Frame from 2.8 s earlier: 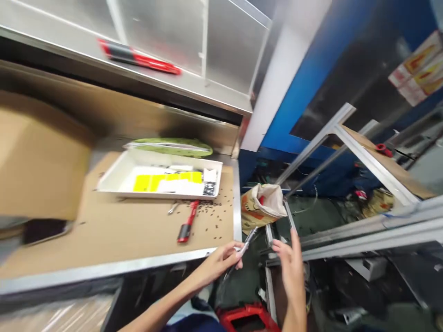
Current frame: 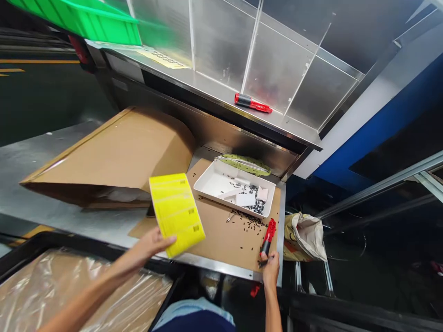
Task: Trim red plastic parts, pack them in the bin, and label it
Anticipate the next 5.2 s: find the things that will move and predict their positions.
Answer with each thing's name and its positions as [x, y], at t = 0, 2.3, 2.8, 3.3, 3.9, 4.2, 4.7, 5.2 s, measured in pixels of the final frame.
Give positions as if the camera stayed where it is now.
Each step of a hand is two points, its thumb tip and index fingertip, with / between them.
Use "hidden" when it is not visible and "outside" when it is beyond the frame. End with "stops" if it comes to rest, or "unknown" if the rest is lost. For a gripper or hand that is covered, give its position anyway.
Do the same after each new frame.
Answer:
black and clear pen: [264, 262] hidden [289, 248] [295, 321] outside outside [298, 290] [244, 246]
strip of yellow labels: [176, 213] [219, 248] [226, 248] [234, 247] [304, 297] [313, 304] [273, 275] [226, 245]
red plastic part with black band: [267, 241] [252, 195] [259, 198] stops
left hand: [179, 236]/[180, 227] [214, 272]/[208, 259] unknown
right hand: [263, 251]/[269, 258] [258, 200]/[260, 195] [295, 229]/[296, 239] [298, 299]/[300, 310] [316, 293]/[327, 311] [319, 305]/[330, 330] [281, 269]/[290, 281] [233, 225]/[242, 230]

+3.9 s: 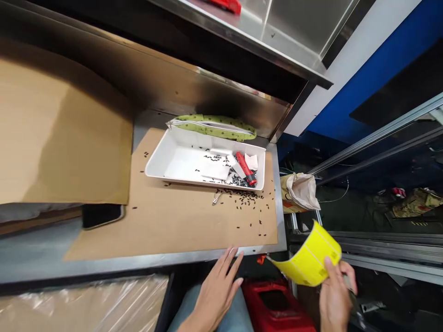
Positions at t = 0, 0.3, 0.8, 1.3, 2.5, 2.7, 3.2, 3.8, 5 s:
black and clear pen: [354, 301] [346, 293] [308, 263] [237, 233] [236, 240] [228, 240] [228, 241] [225, 238] [224, 237]
strip of yellow labels: [309, 259] [318, 260] [277, 249] [215, 232] [205, 203] [208, 204] [210, 203] [211, 201] [212, 200]
left hand: [240, 280]/[245, 256] [262, 240]/[269, 223] [262, 281]/[266, 261] [211, 266]/[211, 254] [209, 258]/[214, 240] stops
right hand: [325, 259]/[335, 270] [328, 267]/[338, 283] [286, 247]/[297, 253] [218, 211]/[232, 213] [219, 229]/[224, 237] [215, 232]/[219, 245] [217, 230]/[221, 240] stops

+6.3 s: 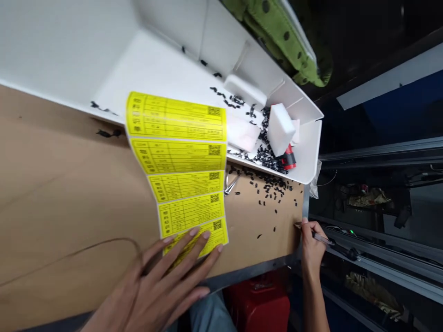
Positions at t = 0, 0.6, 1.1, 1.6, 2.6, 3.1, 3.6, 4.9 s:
black and clear pen: [324, 241] [330, 254] [268, 274] [260, 262] [256, 261] stops
strip of yellow labels: [183, 175] [184, 172] [193, 183] [196, 180] [197, 177] stops
right hand: [305, 218]/[304, 233] [313, 221]/[308, 232] [235, 244]/[236, 256] [233, 241]/[236, 259] [234, 241]/[232, 257] [234, 239]/[232, 256] stops

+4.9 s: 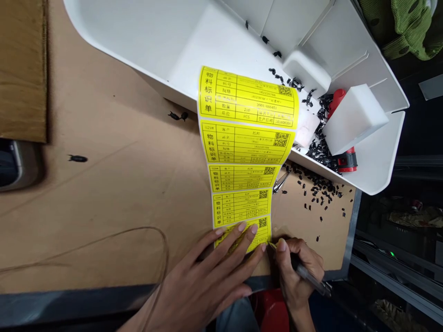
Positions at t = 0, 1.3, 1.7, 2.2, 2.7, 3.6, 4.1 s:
black and clear pen: [305, 273] [362, 272] [371, 329] outside hidden hidden hidden
strip of yellow labels: [244, 164] [242, 166] [246, 174] [255, 180] stops
left hand: [254, 286]/[263, 247] [257, 281]/[259, 247] [251, 306]/[255, 277] unknown
right hand: [282, 239]/[279, 259] [378, 289]/[345, 288] outside outside unknown

